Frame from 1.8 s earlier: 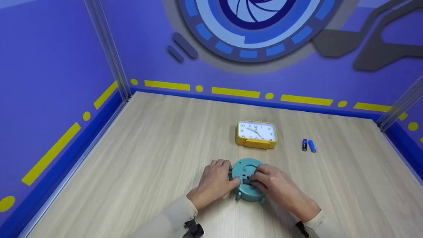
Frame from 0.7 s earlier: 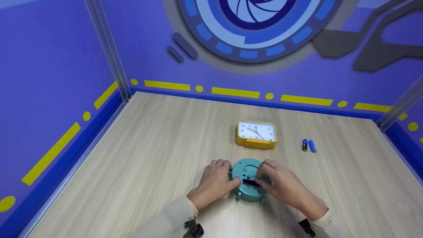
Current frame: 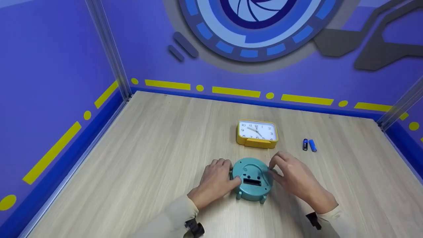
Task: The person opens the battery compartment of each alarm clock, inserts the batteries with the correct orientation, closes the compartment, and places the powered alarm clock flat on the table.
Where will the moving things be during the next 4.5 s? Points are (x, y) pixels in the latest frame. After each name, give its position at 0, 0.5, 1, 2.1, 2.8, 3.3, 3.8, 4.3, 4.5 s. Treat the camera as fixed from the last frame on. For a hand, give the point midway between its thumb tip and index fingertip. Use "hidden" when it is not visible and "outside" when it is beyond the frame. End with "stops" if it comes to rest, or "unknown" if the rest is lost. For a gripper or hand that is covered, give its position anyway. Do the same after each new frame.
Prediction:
teal battery cover: (271, 169) (275, 167) (279, 168) (278, 172) stops
right hand: (273, 173) (278, 170) (282, 171) (284, 174) (283, 175) (283, 175) (281, 174) (282, 168) (284, 165)

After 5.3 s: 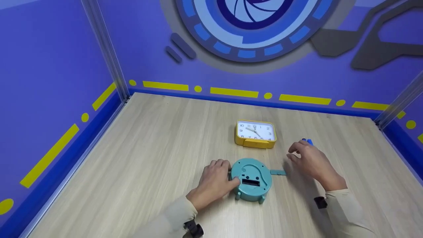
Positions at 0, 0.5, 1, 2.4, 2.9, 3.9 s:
black and blue battery: (304, 140) (304, 140) (304, 140) (301, 143) (302, 149) (300, 149)
right hand: (291, 157) (297, 146) (307, 141) (302, 150) (307, 155) (303, 154)

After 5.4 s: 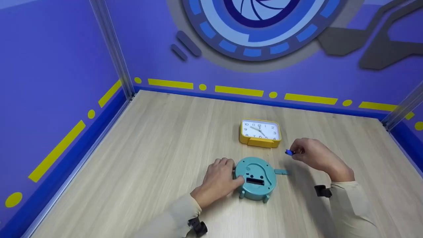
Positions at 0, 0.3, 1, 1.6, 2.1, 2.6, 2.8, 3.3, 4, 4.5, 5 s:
black and blue battery: (291, 153) (284, 157) (272, 165) (262, 175) (258, 179) (256, 179) stops
right hand: (293, 158) (286, 161) (276, 169) (267, 178) (263, 182) (261, 182) (260, 182) (258, 182) (256, 181) (257, 182) (268, 171)

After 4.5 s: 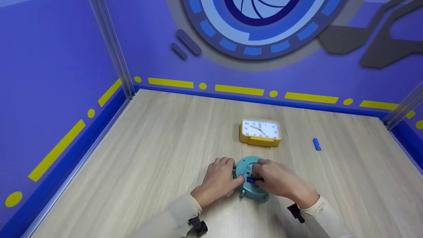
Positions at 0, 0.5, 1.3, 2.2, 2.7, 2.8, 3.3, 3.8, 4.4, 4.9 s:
right hand: (258, 182) (268, 170) (272, 177) (269, 177) (269, 178) (269, 178) (269, 179) (269, 179) (269, 179) (275, 175)

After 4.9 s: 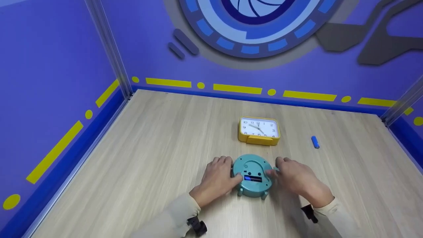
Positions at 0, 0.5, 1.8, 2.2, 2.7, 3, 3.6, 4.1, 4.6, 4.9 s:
teal battery cover: hidden (279, 169) (278, 169) (278, 169) (278, 169) (277, 166) (267, 168) (259, 173) (251, 177) (249, 178)
right hand: (274, 173) (285, 169) (282, 173) (283, 173) (284, 171) (281, 168) (271, 171) (264, 175) (254, 181) (253, 182)

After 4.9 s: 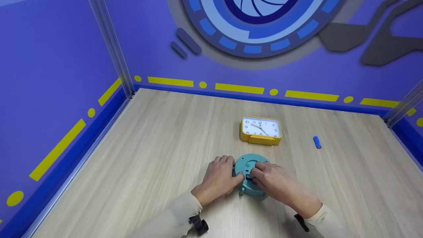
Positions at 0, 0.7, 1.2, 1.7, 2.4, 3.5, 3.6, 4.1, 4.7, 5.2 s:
right hand: (255, 181) (254, 181) (254, 181) (256, 181) (259, 172) (262, 171) (262, 171) (263, 172) (262, 171) (268, 168)

